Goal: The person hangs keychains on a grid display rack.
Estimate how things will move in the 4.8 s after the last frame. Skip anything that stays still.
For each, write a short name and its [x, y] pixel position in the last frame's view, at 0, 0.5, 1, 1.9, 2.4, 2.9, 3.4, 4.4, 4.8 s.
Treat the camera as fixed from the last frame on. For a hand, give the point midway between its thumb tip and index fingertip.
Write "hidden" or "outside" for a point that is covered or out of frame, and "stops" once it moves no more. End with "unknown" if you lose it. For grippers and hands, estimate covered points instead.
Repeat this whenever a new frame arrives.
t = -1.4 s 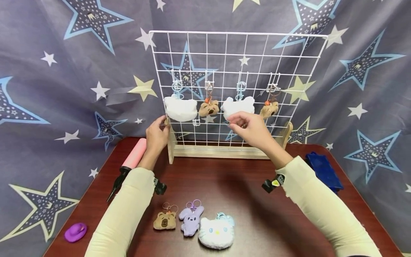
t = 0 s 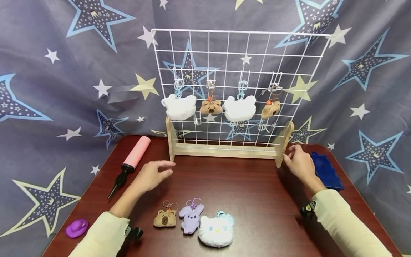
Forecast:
brown capybara plush keychain: [165, 218] [165, 218] [165, 218] [164, 222] [164, 220] [171, 206] [185, 182] [194, 160] [191, 151]
left hand: [170, 167] [171, 199] [171, 204] [167, 201] [169, 196] [172, 185] [178, 169] [187, 143] [187, 136]

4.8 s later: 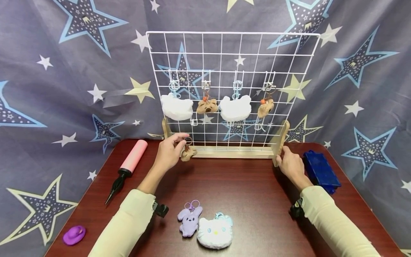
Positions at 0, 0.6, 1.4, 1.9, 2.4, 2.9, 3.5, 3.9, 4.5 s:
brown capybara plush keychain: [187, 153] [194, 146] [194, 136] stops
left hand: [183, 138] [185, 127] [182, 128] [178, 139] [182, 160] [190, 188] [192, 202] stops

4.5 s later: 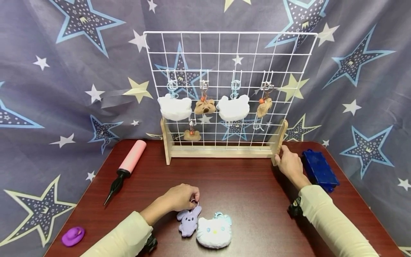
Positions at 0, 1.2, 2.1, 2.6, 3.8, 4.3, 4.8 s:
purple bunny plush keychain: [189, 221] [192, 207] [206, 179] [216, 166] [230, 143] stops
left hand: [191, 203] [191, 187] [203, 164] [213, 152] [224, 128] stops

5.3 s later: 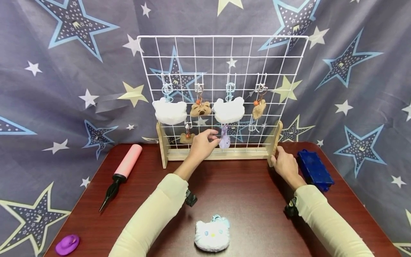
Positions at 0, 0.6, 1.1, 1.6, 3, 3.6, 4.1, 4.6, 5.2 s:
left hand: [215, 136] [209, 153] [213, 180] [213, 207] [209, 217] stops

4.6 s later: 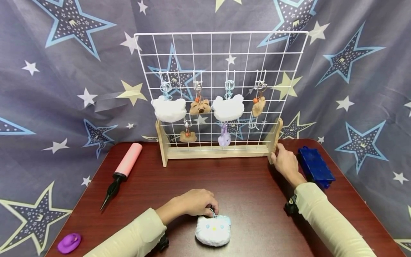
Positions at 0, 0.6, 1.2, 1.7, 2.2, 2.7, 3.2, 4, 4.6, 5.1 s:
white Hello Kitty plush keychain: [213, 231] [213, 231] [214, 227] [219, 208] [236, 185] [244, 175] [253, 165] [257, 151] [256, 149] [253, 143]
left hand: [210, 215] [211, 215] [216, 198] [222, 183] [232, 170] [241, 158] [251, 145] [254, 130] [252, 128] [247, 129]

